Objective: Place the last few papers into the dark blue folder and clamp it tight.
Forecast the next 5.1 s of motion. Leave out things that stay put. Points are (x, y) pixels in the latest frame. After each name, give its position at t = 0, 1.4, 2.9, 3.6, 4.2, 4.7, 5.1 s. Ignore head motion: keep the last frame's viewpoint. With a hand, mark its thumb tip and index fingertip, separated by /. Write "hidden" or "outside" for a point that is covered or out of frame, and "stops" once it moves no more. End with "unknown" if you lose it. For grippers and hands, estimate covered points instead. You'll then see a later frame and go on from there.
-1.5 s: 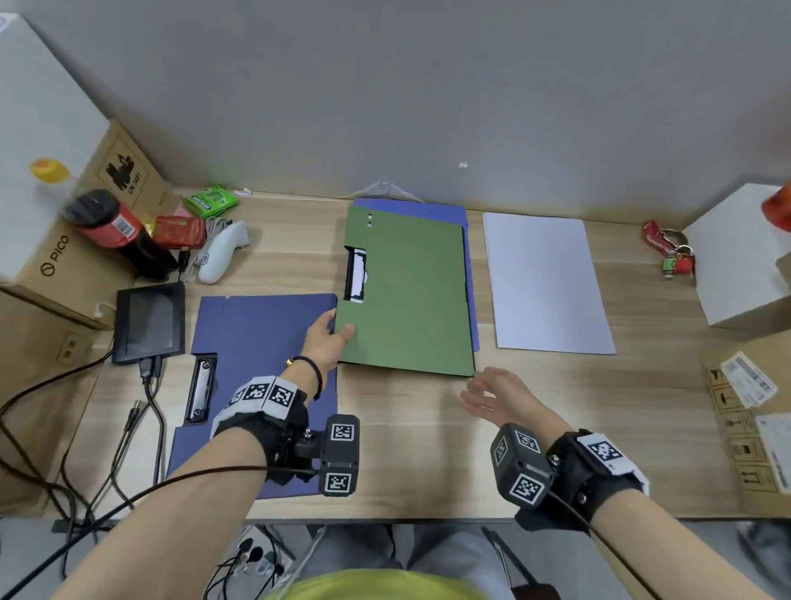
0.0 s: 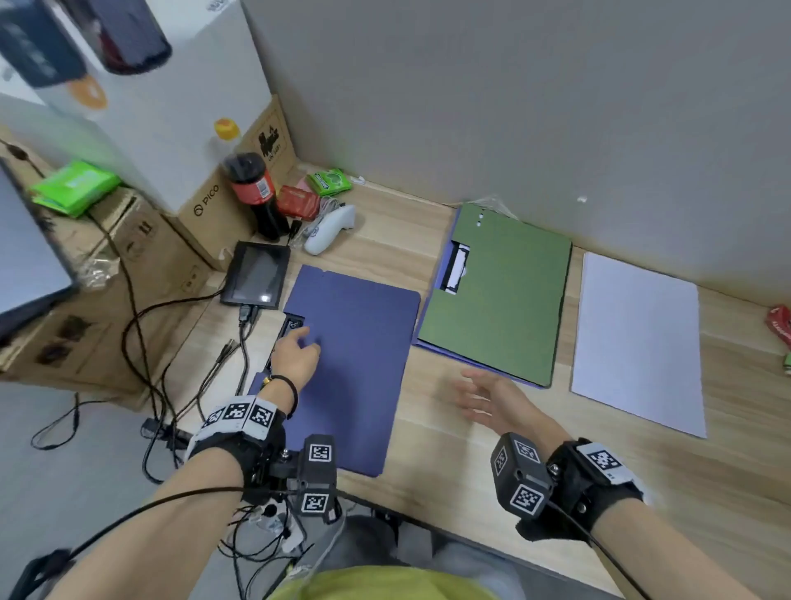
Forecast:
dark blue folder: (346, 362) (330, 359) (516, 335) (453, 358) (426, 354) (422, 343) (417, 340)
left hand: (318, 345)/(310, 329) (257, 333)/(267, 353) (497, 293)/(501, 279) (334, 332)/(319, 301) (370, 367)/(375, 338) (430, 328)/(437, 314) (559, 364)/(560, 356)
right hand: (474, 377)/(462, 375) (401, 367)/(392, 373) (590, 322)/(557, 321) (585, 423)/(578, 405) (544, 423)/(551, 398) (590, 425)/(583, 405) (678, 458)/(676, 446)

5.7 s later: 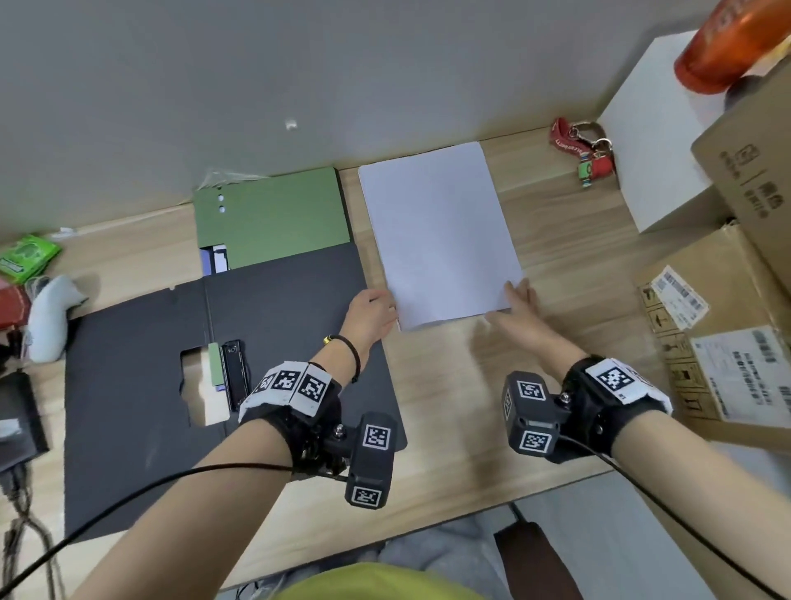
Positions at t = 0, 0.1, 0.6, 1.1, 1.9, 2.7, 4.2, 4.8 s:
dark blue folder: (225, 377) (225, 377) (225, 377) (225, 377) (225, 377) (220, 386) (226, 407) (229, 403)
stack of white papers: (439, 233) (440, 230) (434, 235) (405, 333) (217, 381) (317, 442) (190, 461) (134, 478)
left hand: (392, 303)/(397, 295) (403, 299)/(410, 298) (410, 295)/(405, 274) (342, 378)/(364, 339) (168, 334)/(175, 316) (245, 381)/(231, 365) (234, 398)/(213, 364) (216, 384)/(206, 365)
right hand: (490, 313)/(506, 282) (490, 310)/(505, 281) (497, 311)/(501, 286) (470, 358)/(463, 358) (325, 316)/(312, 301) (408, 387)/(391, 366) (340, 343)/(318, 340) (365, 315)/(366, 296)

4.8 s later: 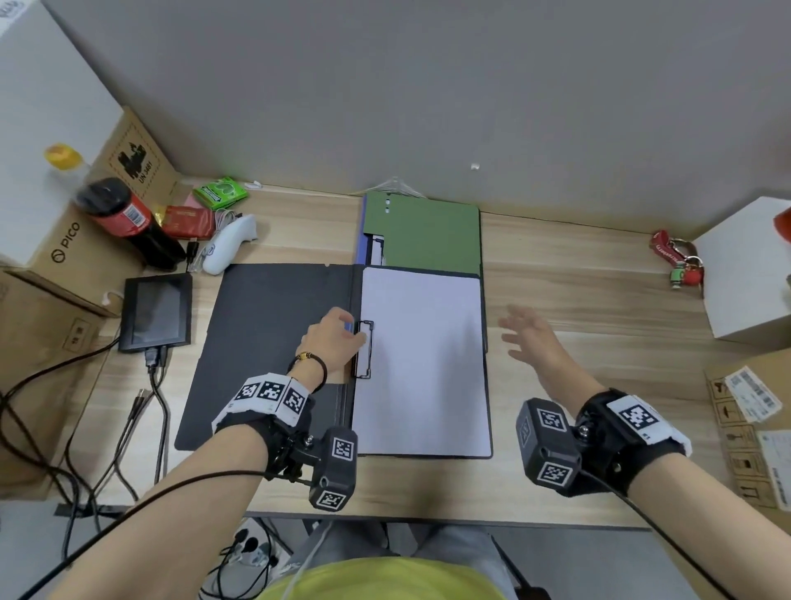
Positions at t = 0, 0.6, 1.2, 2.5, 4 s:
dark blue folder: (346, 359) (353, 355) (342, 327) (431, 333) (423, 269)
left hand: (361, 334)/(351, 319) (219, 406)/(207, 387) (207, 368)/(205, 330) (362, 378)/(367, 361) (353, 331)/(370, 308)
right hand: (508, 320)/(504, 308) (385, 364)/(374, 357) (383, 328)/(379, 320) (494, 392)/(495, 384) (481, 345)/(475, 321)

